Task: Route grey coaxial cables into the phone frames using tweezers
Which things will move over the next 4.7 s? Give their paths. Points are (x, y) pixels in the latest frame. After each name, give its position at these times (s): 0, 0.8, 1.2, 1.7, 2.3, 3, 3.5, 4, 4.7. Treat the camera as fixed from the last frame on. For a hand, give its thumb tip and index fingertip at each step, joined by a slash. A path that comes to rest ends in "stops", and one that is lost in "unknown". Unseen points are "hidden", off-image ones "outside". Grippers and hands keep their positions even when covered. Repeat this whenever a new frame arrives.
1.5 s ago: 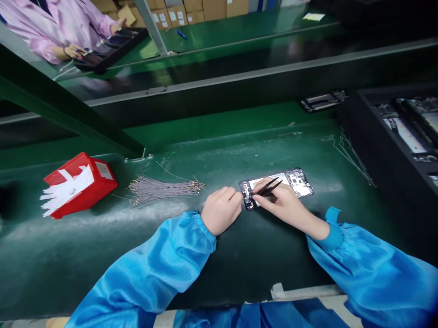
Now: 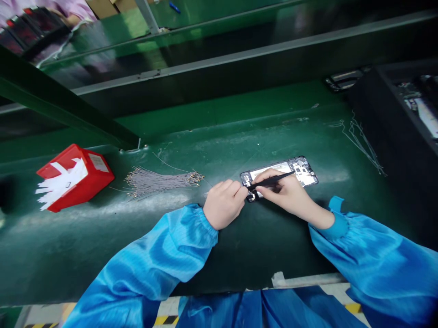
black tweezers: (271, 180) (271, 181) (271, 180) (272, 194) (338, 160) (310, 199) (308, 200) (305, 200) (304, 213)
black and silver phone frame: (279, 179) (279, 179) (279, 179) (279, 179) (278, 180) (244, 189) stops
thin grey coaxial cable: hidden hidden hidden hidden (253, 201) (266, 206) stops
left hand: (245, 193)/(240, 199) (246, 193)/(240, 199) (245, 193)/(241, 199) (244, 194)/(240, 199) (244, 204)/(244, 206) (248, 211)/(247, 214) (251, 205)/(249, 207) (251, 205)/(249, 209) (256, 206)/(254, 207)
right hand: (259, 187)/(256, 185) (259, 187)/(256, 185) (259, 187)/(256, 185) (260, 195)/(254, 193) (324, 163)/(323, 165) (292, 203)/(290, 201) (289, 205)/(286, 201) (287, 206)/(285, 201) (288, 214)/(282, 211)

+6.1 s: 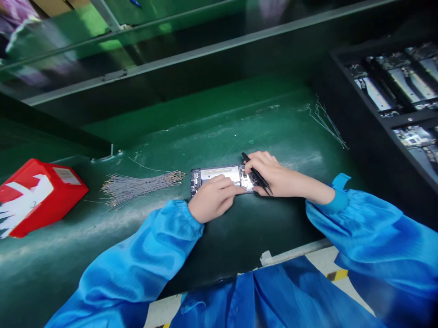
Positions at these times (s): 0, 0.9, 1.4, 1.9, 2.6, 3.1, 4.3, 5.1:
black tweezers: (257, 175) (254, 174) (251, 173) (249, 172) (245, 178) (237, 179) hidden (255, 172)
black and silver phone frame: (224, 181) (223, 181) (222, 183) (221, 183) (219, 183) (220, 183) (259, 71) (259, 71)
black and silver phone frame: hidden hidden hidden hidden hidden hidden (410, 83) (275, 149)
left hand: (234, 194)/(247, 192) (231, 194)/(243, 194) (229, 193)/(241, 195) (230, 195)/(241, 198) (229, 188)/(234, 191) (228, 195)/(235, 199) unknown
right hand: (258, 185)/(248, 175) (251, 188)/(245, 173) (250, 186)/(243, 172) (244, 188)/(241, 171) (240, 183)/(236, 177) (242, 186)/(232, 176) (400, 81)/(418, 72) (257, 164)/(251, 157)

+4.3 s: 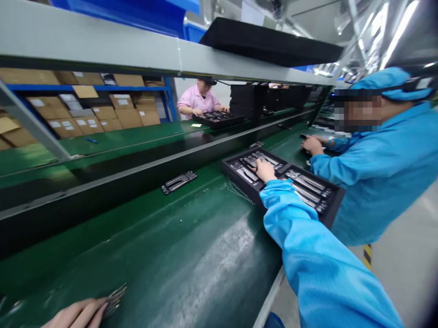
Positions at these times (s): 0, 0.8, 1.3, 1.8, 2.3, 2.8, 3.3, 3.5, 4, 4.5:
black tweezers: hidden (202, 249) (170, 243) (173, 254) (180, 255) (180, 263) (214, 215) (220, 220) (219, 245) (221, 241)
black and silver phone frame: (260, 168) (211, 223) (163, 274) (192, 251) (192, 251) (192, 251) (196, 247) (194, 249) (177, 267) (177, 268)
thin grey coaxial cable: hidden hidden hidden hidden hidden hidden (162, 291) (193, 325) (199, 270) (203, 266)
right hand: (254, 169)/(258, 164) (201, 241)/(195, 237) (171, 265)/(170, 254) (164, 266)/(161, 268) (173, 267)/(168, 267) (174, 272)/(167, 274) (205, 224)/(204, 224) (215, 226)/(216, 227) (211, 258)/(210, 254) (211, 253)/(210, 252)

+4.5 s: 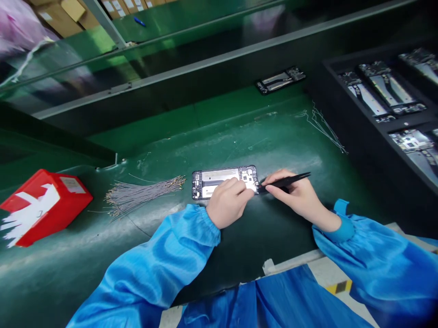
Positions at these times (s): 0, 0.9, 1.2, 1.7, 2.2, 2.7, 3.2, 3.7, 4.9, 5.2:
black tweezers: (285, 181) (283, 182) (282, 183) (281, 197) (261, 178) (259, 175) (256, 171) (252, 170) (241, 171) (241, 170)
thin grey coaxial cable: (255, 194) (254, 194) (253, 194) (254, 194) (249, 195) (247, 195) (245, 194) (243, 195) (238, 196) (238, 197)
left hand: (248, 193)/(249, 197) (248, 194)/(246, 201) (249, 195)/(245, 201) (249, 194)/(246, 199) (248, 188)/(249, 190) (246, 198)/(253, 197) (237, 197)/(246, 195) (234, 195)/(245, 196) (233, 199)/(242, 203) (234, 200)/(240, 204)
right hand: (267, 187)/(266, 186) (265, 188)/(264, 188) (265, 188)/(264, 188) (265, 198)/(262, 199) (255, 189)/(247, 179) (258, 187)/(247, 175) (257, 188)/(246, 174) (252, 188)/(245, 173) (243, 190)/(236, 175) (243, 190)/(237, 174)

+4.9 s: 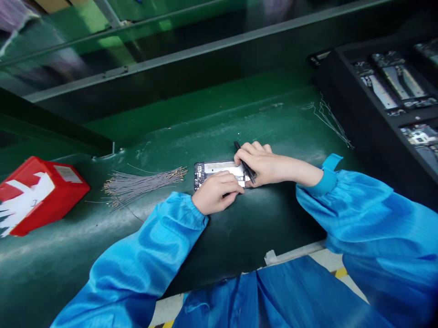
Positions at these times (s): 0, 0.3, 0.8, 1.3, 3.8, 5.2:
black tweezers: (245, 163) (245, 163) (248, 167) (244, 167) hidden (233, 157)
black and silver phone frame: (227, 175) (226, 175) (227, 175) (225, 174) (277, 70) (277, 70)
black and silver phone frame: hidden hidden hidden hidden outside (252, 171)
left hand: (237, 191)/(245, 195) (237, 192)/(244, 197) (235, 186)/(238, 187) (234, 182)/(237, 183) (185, 175)/(183, 172) (214, 179)/(215, 181)
right hand: (247, 182)/(240, 167) (246, 182)/(241, 166) (243, 183)/(242, 170) (241, 176)/(238, 168) outside (228, 162)/(217, 155)

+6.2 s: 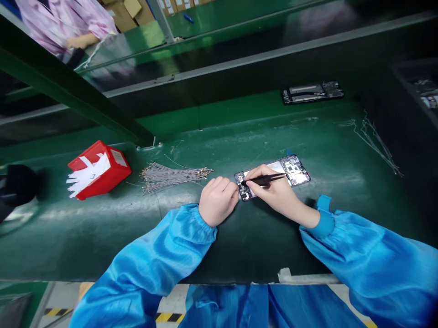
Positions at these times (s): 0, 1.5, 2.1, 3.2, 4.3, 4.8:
black tweezers: (264, 179) (259, 192) (328, 168) (311, 199) (286, 191) (284, 191)
black and silver phone frame: (272, 178) (272, 178) (266, 180) (247, 185) stops
thin grey coaxial cable: (241, 188) (242, 193) (251, 199) (268, 202) stops
left hand: (236, 188)/(234, 193) (240, 192)/(235, 199) (246, 204)/(244, 206) (258, 201)/(254, 205) (256, 194)/(257, 197) (257, 204)/(269, 203)
right hand: (248, 182)/(248, 181) (246, 193)/(245, 197) (307, 171)/(308, 173) (291, 202)/(288, 199) (278, 195)/(272, 186) (279, 197)/(270, 187)

